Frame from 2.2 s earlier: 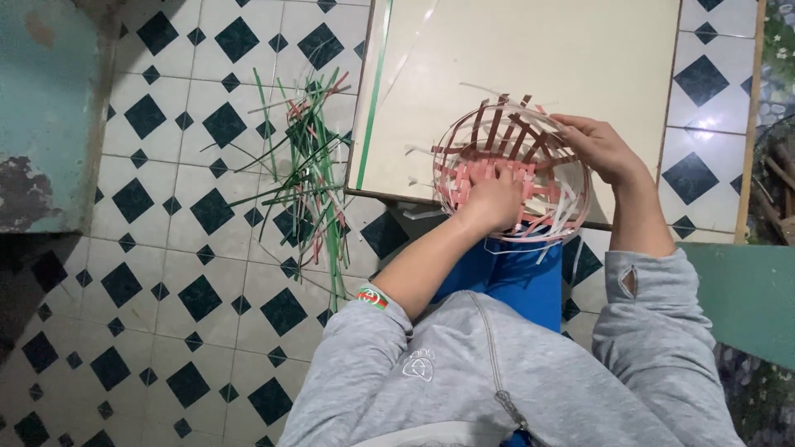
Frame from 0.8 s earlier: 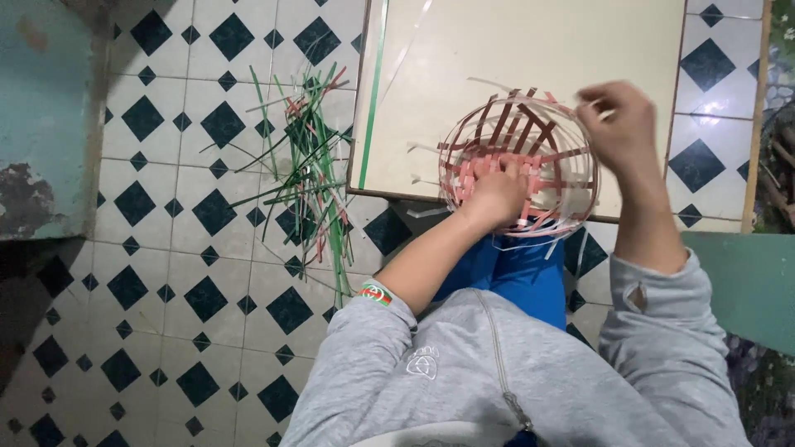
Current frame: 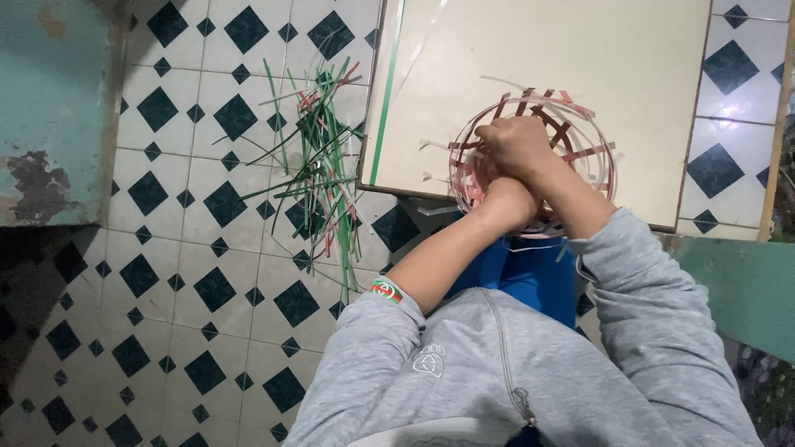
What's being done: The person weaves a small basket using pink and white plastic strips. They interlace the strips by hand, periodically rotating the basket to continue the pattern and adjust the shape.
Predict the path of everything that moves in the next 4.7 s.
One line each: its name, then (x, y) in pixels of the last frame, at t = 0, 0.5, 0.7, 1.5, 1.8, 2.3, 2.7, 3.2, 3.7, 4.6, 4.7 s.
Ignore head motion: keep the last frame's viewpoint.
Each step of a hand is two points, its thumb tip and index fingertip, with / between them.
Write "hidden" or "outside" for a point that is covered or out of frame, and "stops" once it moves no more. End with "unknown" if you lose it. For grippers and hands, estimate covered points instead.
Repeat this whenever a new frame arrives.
left hand: (525, 210)/(522, 207) (537, 199)/(538, 184) (521, 197)/(540, 167) (528, 201)/(533, 175) (530, 198)/(534, 173) (531, 192)/(536, 173) stops
right hand: (486, 138)/(484, 136) (535, 143)/(527, 127) (628, 124)/(625, 115) (572, 129)/(571, 129) (580, 116)/(573, 114) (570, 121)/(565, 110) (558, 120)/(553, 111) (591, 127)/(592, 124) (591, 120)/(586, 127) (576, 111)/(578, 121) (584, 117)/(584, 123)

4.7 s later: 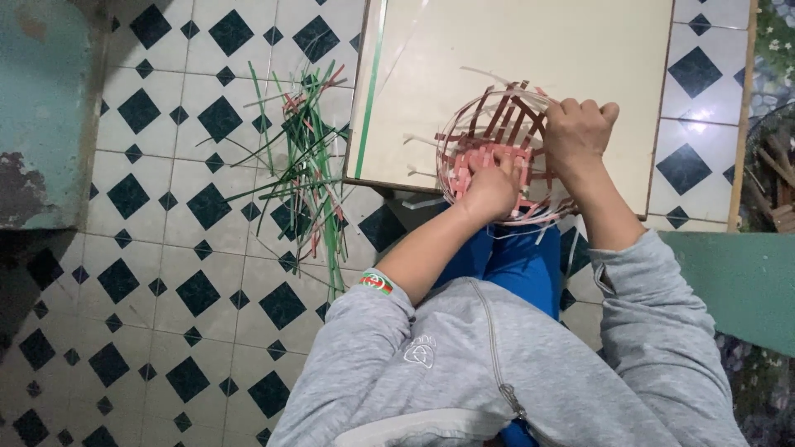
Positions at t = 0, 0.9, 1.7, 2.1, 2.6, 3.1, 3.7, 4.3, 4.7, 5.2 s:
left hand: (513, 185)/(517, 163) (530, 171)/(522, 131) (527, 153)/(513, 124) (527, 153)/(513, 125) (523, 156)/(510, 124) (524, 151)/(510, 126) (526, 160)/(513, 132) (520, 155)/(511, 131) (509, 173)/(503, 116) (519, 167)/(503, 119)
right hand: (554, 110)/(554, 116) (561, 116)/(547, 110) (535, 108)/(540, 117) (549, 110)/(550, 118) (542, 124)/(544, 124) (547, 120)/(547, 130) (522, 125)/(518, 113) (518, 128)/(515, 123) (522, 142)/(512, 127) (577, 129)/(572, 120)

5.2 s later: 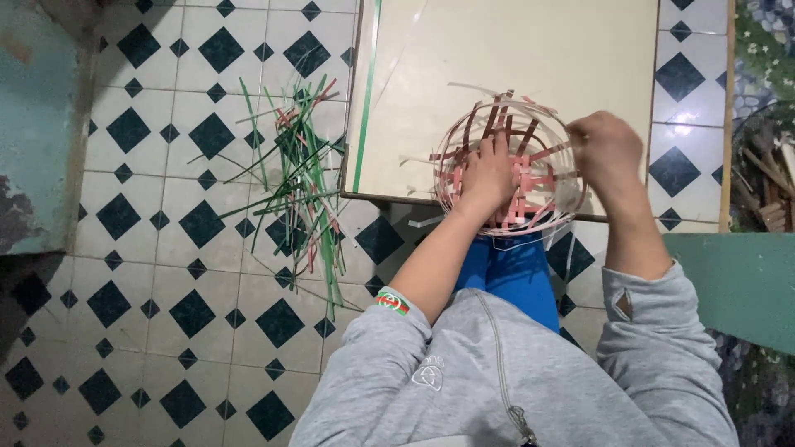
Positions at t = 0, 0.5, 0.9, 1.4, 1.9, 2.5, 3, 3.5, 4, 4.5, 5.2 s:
right hand: (572, 139)/(566, 130) (558, 139)/(556, 146) (544, 138)/(551, 134) (519, 134)/(515, 127) (548, 77)/(539, 72) (539, 123)/(533, 123) (524, 122)/(522, 121) (519, 117)/(519, 116) (513, 118)/(514, 119) (525, 128)/(518, 125) (524, 131)/(519, 127)

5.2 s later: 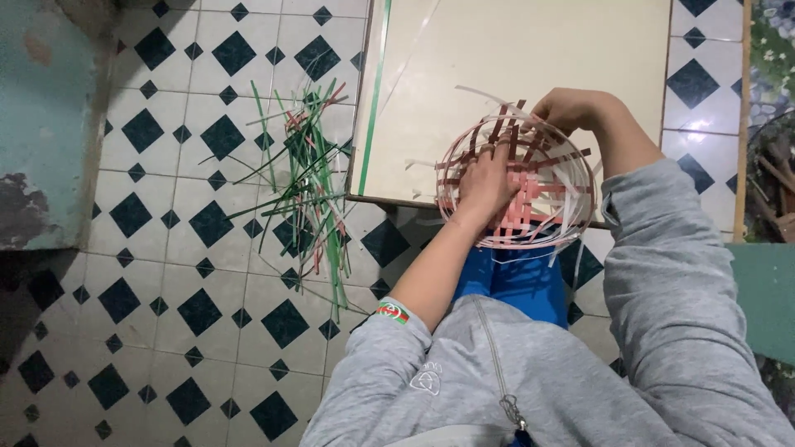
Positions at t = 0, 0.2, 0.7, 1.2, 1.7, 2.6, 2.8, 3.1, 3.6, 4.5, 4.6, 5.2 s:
pink and white woven basket: (515, 183) (515, 182) (515, 181) (512, 181) (513, 181) (513, 181) (512, 181) (511, 182) (510, 184) (474, 245) (474, 245) (516, 191)
left hand: (517, 187)/(504, 144) (518, 187)/(503, 144) (519, 183)/(504, 145) (515, 186)/(500, 148) (517, 187)/(502, 144) (516, 186)/(504, 148) (514, 186)/(502, 145) (522, 189)/(503, 143) (528, 191)/(514, 141) (393, 197)/(397, 168) (360, 207)/(377, 187) (453, 245)/(422, 190)
right hand: (531, 140)/(527, 135) (535, 139)/(530, 136) (537, 137)/(541, 141) (540, 146)/(528, 135) (539, 140)/(533, 137) (539, 146)/(544, 146) (548, 124)/(548, 126) (566, 126)/(562, 116) (569, 147)/(574, 119) (551, 249)/(599, 228) (577, 261)/(600, 245) (578, 216)/(634, 182)

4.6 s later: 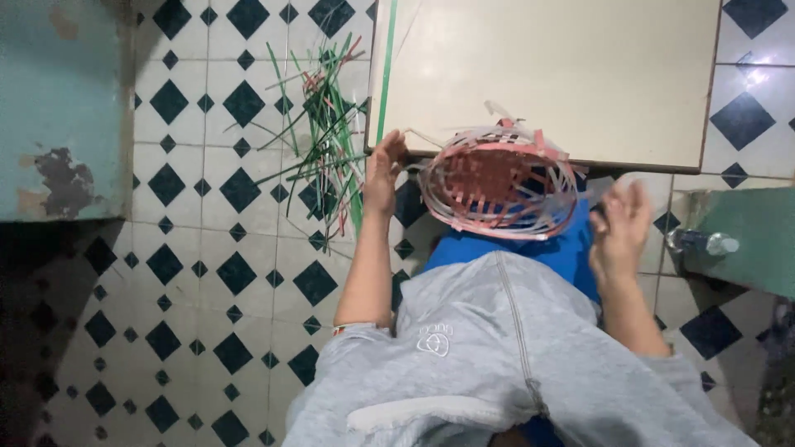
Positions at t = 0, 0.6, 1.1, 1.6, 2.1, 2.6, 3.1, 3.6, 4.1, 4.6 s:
pink and white woven basket: (499, 187) (545, 120) (551, 75) (548, 73) (559, 95) (551, 102) stops
left hand: (378, 151)/(395, 131) (476, 182)/(442, 127) (446, 141)/(419, 109) (432, 126)/(429, 115) (442, 140)/(453, 114) (471, 141)/(464, 128) (471, 122)/(457, 106) (471, 118)/(460, 108) (479, 119)/(473, 120) (486, 134)/(475, 121)
right hand: (612, 201)/(640, 183) (615, 142)/(684, 97) (638, 72)/(683, 38) (559, 111)/(621, 92) (615, 129)/(620, 97) (610, 128)/(617, 94) (603, 132)/(612, 95) (605, 134)/(612, 97) (603, 133)/(612, 95) (605, 124)/(612, 93)

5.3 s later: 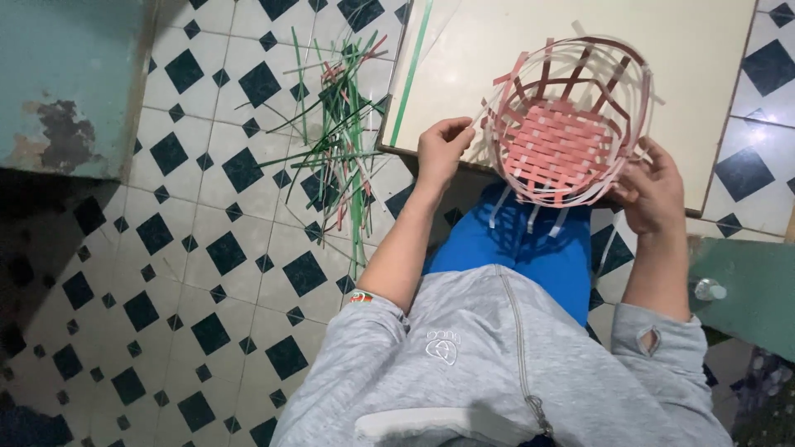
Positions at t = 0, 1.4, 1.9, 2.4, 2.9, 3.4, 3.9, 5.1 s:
pink and white woven basket: (568, 124) (565, 127) (558, 134) (558, 117) (560, 112) (564, 112) (549, 119) (579, 144)
left hand: (472, 130)/(472, 122) (561, 31)/(572, 33) (596, 52)/(586, 53) (535, 49)/(541, 34) (555, 60)/(562, 53) (544, 76)/(554, 60) (452, 158)/(453, 149) (484, 138)/(488, 134)
right hand: (615, 166)/(638, 137) (579, 210)/(593, 195) (580, 190)/(603, 176) (620, 148)/(634, 134) (644, 165)/(650, 155) (629, 87)/(631, 77) (605, 105)/(604, 81) (672, 111)/(672, 104)

